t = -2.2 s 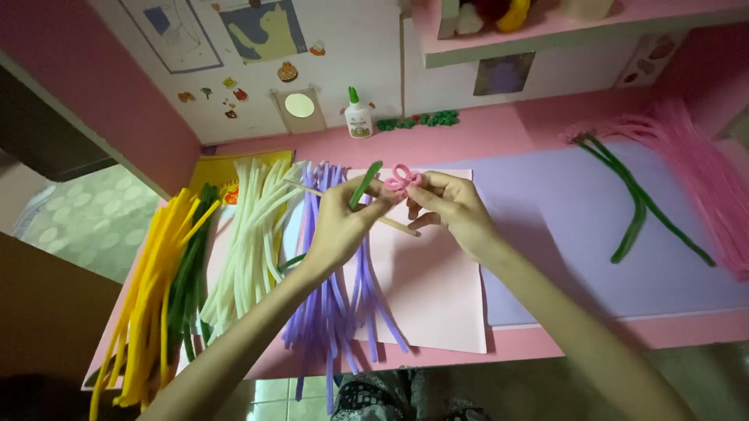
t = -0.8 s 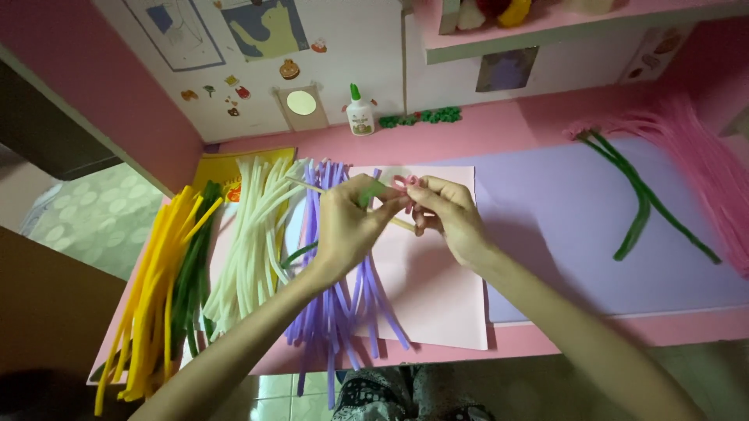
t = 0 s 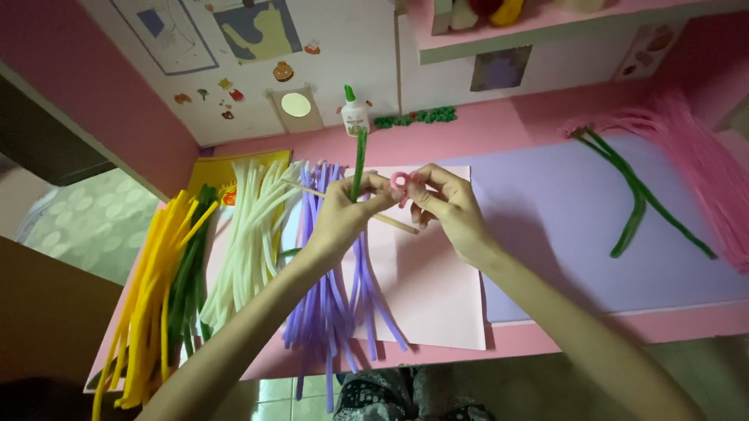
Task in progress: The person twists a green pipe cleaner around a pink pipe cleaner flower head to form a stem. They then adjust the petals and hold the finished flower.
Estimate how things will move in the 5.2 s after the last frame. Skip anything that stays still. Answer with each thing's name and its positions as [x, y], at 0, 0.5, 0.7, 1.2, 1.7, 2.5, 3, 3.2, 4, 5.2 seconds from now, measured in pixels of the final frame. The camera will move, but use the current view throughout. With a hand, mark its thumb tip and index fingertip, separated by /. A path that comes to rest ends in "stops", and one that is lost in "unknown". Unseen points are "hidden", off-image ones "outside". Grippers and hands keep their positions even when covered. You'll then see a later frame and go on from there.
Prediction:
pink pipe cleaner flower head: [400, 186] [401, 190] [401, 196] [414, 211] [408, 207] [401, 193] [401, 192] [400, 188] [400, 192] [396, 195]
green pipe cleaner: [350, 205] [349, 199] [347, 200] [334, 213] [337, 222] [347, 216] [349, 215] [346, 212] [345, 217] [341, 224]
left hand: [408, 197]/[404, 191] [400, 191]/[400, 180] [402, 201]/[400, 188] [383, 206]/[399, 212] [386, 207]/[394, 199] [395, 193]/[391, 194] [397, 194]/[395, 196] [398, 186]/[397, 188] [395, 189]/[393, 194] [395, 203]/[396, 199]
right hand: [407, 180]/[406, 193] [402, 190]/[401, 196] [405, 187]/[403, 205] [409, 201]/[400, 214] [399, 196]/[401, 210] [399, 198]/[394, 197] [401, 194]/[401, 190] [403, 187]/[401, 195] [401, 194]/[400, 197] [401, 193]/[401, 203]

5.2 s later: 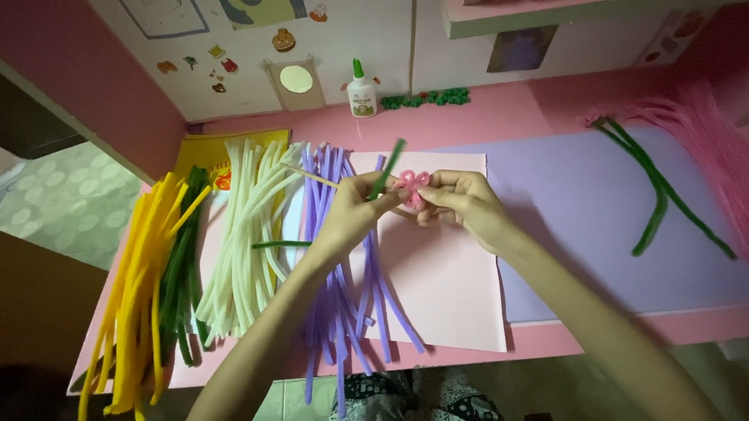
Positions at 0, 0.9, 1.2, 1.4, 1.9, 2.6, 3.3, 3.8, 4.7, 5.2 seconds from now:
pink pipe cleaner flower head: [413, 187] [444, 160] [434, 167] [425, 172] [418, 174] [420, 177] [440, 217] [460, 239] [452, 225] [453, 223]
green pipe cleaner: [353, 218] [341, 204] [342, 216] [336, 226] [344, 224] [416, 218] [495, 244] [514, 281] [502, 271] [506, 265]
left hand: [413, 197]/[414, 191] [392, 179]/[392, 175] [401, 187]/[399, 183] [404, 193]/[405, 185] [415, 194]/[408, 188] [373, 166]/[386, 185] [393, 203]/[401, 190] [407, 204]/[410, 197] [396, 196]/[399, 203] [402, 192]/[402, 196]
right hand: [419, 184]/[417, 196] [450, 161]/[453, 157] [439, 169]/[442, 165] [431, 180]/[434, 172] [422, 185]/[425, 179] [422, 173]/[418, 171] [453, 157]/[432, 202] [418, 205]/[414, 216] [422, 199]/[417, 199] [424, 198]/[422, 192]

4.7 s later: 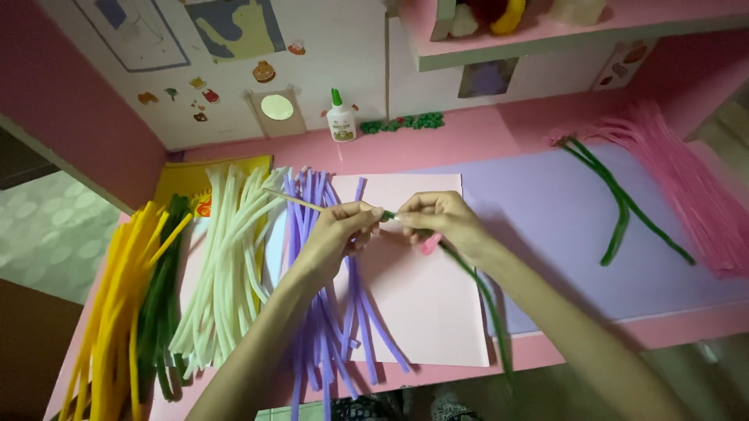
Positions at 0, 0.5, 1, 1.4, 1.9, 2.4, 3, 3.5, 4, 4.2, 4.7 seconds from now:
pink pipe cleaner flower head: [431, 243] [431, 241] [416, 255] [418, 252] [415, 250] [402, 258] [425, 249] [418, 249] [420, 230] [422, 228] [404, 245]
green pipe cleaner: [480, 285] [483, 279] [467, 297] [476, 291] [476, 292] [448, 306] [485, 298] [485, 293] [491, 281] [491, 282] [454, 293]
left hand: [376, 217]/[379, 223] [381, 213]/[381, 217] [389, 213]/[385, 210] [385, 214]/[386, 215] [384, 213]/[389, 218] [380, 209]/[388, 213] [380, 232]/[381, 234] [382, 239]/[386, 237] [383, 237]/[386, 215] [382, 224]/[387, 218] [390, 214]/[392, 218]
right hand: [401, 219]/[396, 219] [402, 218]/[400, 213] [390, 230]/[390, 226] [388, 227]/[387, 218] [390, 226]/[390, 220] [384, 233]/[380, 223] [397, 233]/[402, 239] [397, 241]/[394, 241] [397, 224]/[394, 223] [400, 227]/[395, 224] [392, 221]/[384, 228]

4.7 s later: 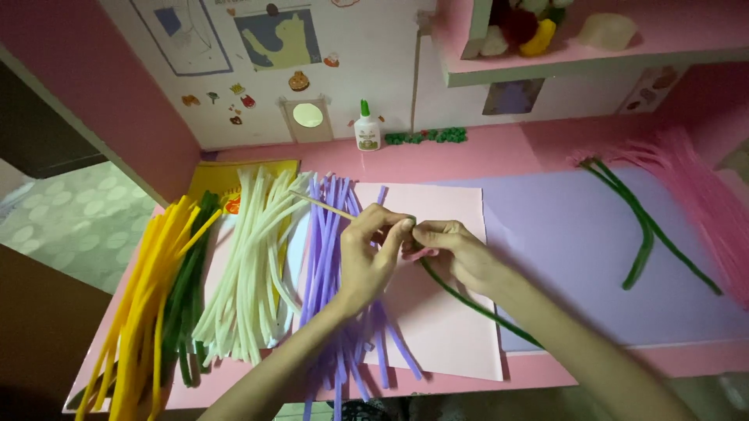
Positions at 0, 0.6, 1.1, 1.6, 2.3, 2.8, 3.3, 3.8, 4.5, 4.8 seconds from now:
pink pipe cleaner flower head: [421, 253] [421, 254] [423, 244] [423, 256] [439, 238] [431, 241] [431, 242] [438, 240] [435, 236] [432, 239]
green pipe cleaner: [468, 303] [464, 311] [467, 299] [469, 309] [409, 243] [489, 285] [407, 222] [408, 229] [409, 221] [409, 220]
left hand: [410, 221]/[411, 225] [410, 223]/[410, 222] [398, 213]/[404, 213] [406, 216]/[411, 225] [399, 242]/[401, 242] [399, 214]/[402, 235] [408, 225]/[408, 229] [409, 229]/[406, 232] [399, 206]/[408, 216] [418, 229]/[419, 217]
right hand: [410, 229]/[402, 236] [407, 227]/[401, 240] [407, 220]/[403, 227] [407, 222]/[403, 242] [421, 247]/[417, 249] [418, 222]/[411, 226] [410, 228]/[407, 229] [412, 225]/[413, 232] [413, 220]/[409, 221] [416, 222]/[424, 205]

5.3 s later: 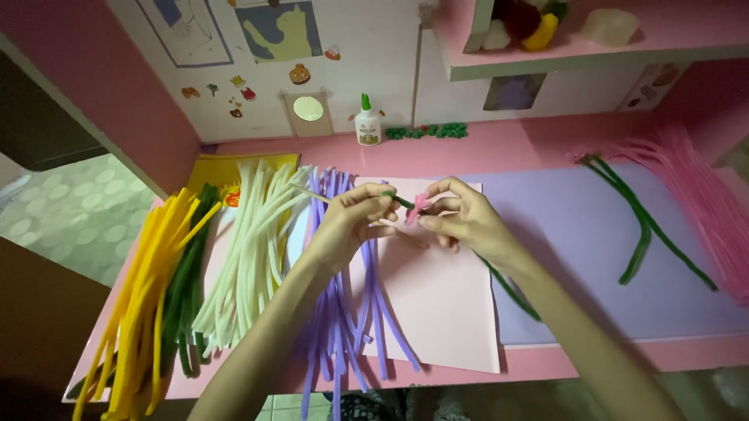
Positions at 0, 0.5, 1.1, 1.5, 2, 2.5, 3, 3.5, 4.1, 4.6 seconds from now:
pink pipe cleaner flower head: [417, 209] [436, 218] [420, 228] [420, 211] [398, 211] [381, 200] [411, 217] [417, 204] [425, 191] [430, 149]
green pipe cleaner: [482, 261] [498, 218] [504, 258] [454, 232] [377, 206] [411, 209] [409, 217] [414, 207] [417, 197] [410, 125]
left hand: [386, 198]/[395, 192] [410, 229]/[411, 212] [405, 217]/[409, 214] [385, 199]/[385, 199] [423, 228]/[419, 205] [398, 205]/[389, 199] [425, 234]/[427, 205] [418, 215]/[415, 201] [413, 203]/[416, 194] [420, 155]/[423, 131]
right hand: [420, 223]/[422, 196] [417, 221]/[416, 217] [418, 222]/[413, 218] [443, 189]/[420, 185] [419, 211]/[414, 211] [424, 209]/[417, 210] [427, 221]/[412, 217] [418, 211]/[420, 208] [423, 195]/[424, 189] [427, 141]/[425, 139]

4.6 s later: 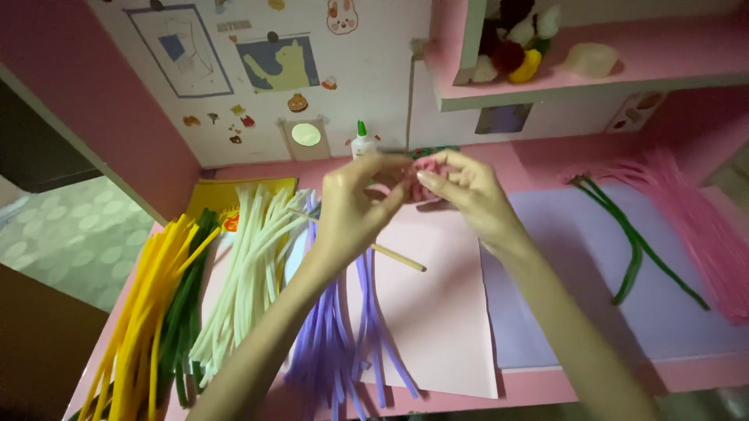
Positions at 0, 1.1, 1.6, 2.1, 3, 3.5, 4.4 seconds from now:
pink pipe cleaner flower head: [424, 179] [420, 211] [414, 214] [411, 207] [410, 219] [409, 227] [415, 209]
green pipe cleaner: [404, 156] [324, 215] [320, 217] [318, 211] [330, 210] [322, 218] [320, 209]
left hand: [413, 185]/[416, 163] [410, 218]/[408, 200] [402, 215]/[403, 207] [395, 201]/[399, 193] [397, 211]/[396, 212] [403, 211]/[406, 201] [401, 210]/[400, 206]
right hand: [420, 171]/[419, 168] [416, 206]/[416, 207] [412, 211]/[410, 213] [414, 200]/[412, 204] [405, 214]/[399, 212] [407, 217]/[396, 218] [411, 201]/[413, 205]

